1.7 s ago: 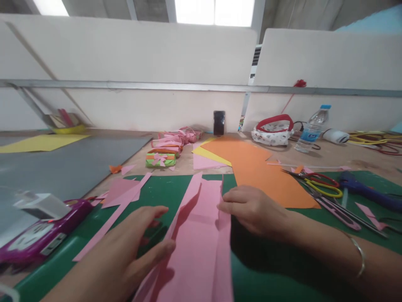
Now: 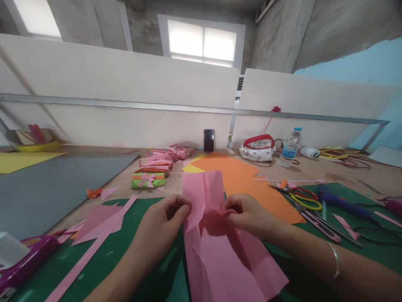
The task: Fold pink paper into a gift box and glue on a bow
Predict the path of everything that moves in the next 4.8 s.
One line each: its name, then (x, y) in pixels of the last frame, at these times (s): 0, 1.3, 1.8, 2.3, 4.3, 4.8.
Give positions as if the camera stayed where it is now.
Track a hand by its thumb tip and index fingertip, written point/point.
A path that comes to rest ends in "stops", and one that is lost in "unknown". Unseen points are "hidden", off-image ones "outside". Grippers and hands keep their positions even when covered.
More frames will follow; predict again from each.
creased pink paper sheet: (217, 239) (218, 264) (217, 258) (216, 262) (222, 295) (219, 263)
left hand: (192, 206)/(192, 211) (188, 243)/(189, 245) (192, 238)/(199, 240) (206, 231)/(221, 238) unknown
right hand: (229, 218)/(224, 221) (237, 243)/(238, 243) (236, 241)/(231, 236) (238, 239)/(232, 238) (235, 249)/(241, 259) (227, 236)/(236, 241)

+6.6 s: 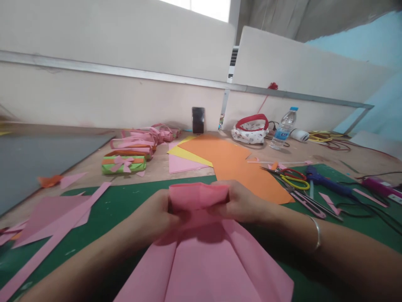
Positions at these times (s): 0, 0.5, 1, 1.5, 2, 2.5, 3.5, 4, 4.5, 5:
creased pink paper sheet: (202, 252) (205, 261) (206, 267) (215, 272) (219, 273) (221, 273) (221, 274) (223, 278) (227, 272) (230, 266)
left hand: (188, 220)/(190, 219) (198, 223)/(197, 218) (179, 240)/(201, 227) (204, 221)/(203, 224) (208, 224)/(206, 232) (203, 227)/(199, 237) (205, 222)/(196, 233) (189, 236)/(182, 245) (189, 233)/(177, 256) (197, 219)/(179, 238)
right hand: (212, 213)/(211, 209) (211, 219)/(213, 213) (217, 217)/(214, 219) (219, 224)/(202, 217) (227, 219)/(227, 233) (225, 219)/(211, 222) (222, 221)/(216, 225) (235, 228)/(229, 233) (226, 220)/(222, 225) (226, 215)/(222, 219)

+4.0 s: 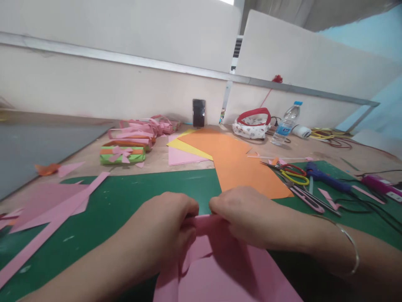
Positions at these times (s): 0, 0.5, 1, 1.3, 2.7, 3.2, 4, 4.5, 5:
creased pink paper sheet: (220, 267) (224, 261) (227, 256) (229, 259) (248, 263) (244, 258) (235, 257) (227, 258) (220, 251)
left hand: (187, 226)/(180, 234) (187, 223)/(175, 245) (195, 210)/(177, 227) (191, 210)/(182, 221) unknown
right hand: (233, 220)/(227, 225) (225, 212)/(221, 217) (225, 207)/(221, 211) (220, 215)/(213, 215) (218, 215)/(210, 212) (210, 210)/(201, 214) (205, 211)/(188, 193) (212, 198)/(210, 205) (214, 199)/(213, 204)

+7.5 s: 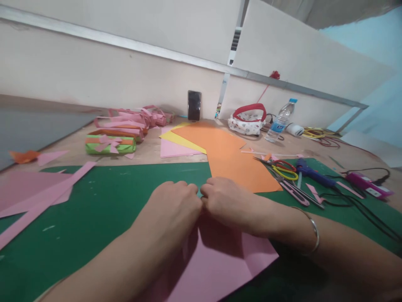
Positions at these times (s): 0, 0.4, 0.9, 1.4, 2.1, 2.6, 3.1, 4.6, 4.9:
creased pink paper sheet: (214, 258) (203, 248) (197, 242) (197, 245) (195, 250) (198, 246) (201, 250) (209, 226) (215, 224)
left hand: (183, 210)/(186, 220) (184, 207)/(173, 216) (184, 198)/(175, 203) (183, 200)/(174, 212) (177, 204)/(176, 216) (184, 199)/(168, 215) (181, 208)/(174, 213) (184, 193)/(186, 202) (188, 197)/(192, 204)
right hand: (205, 203)/(211, 210) (211, 198)/(215, 205) (206, 191)/(211, 198) (198, 201)/(211, 205) (197, 203)/(205, 206) (217, 193)/(216, 202) (217, 198)/(219, 204) (220, 175)/(214, 180) (225, 176)/(220, 180)

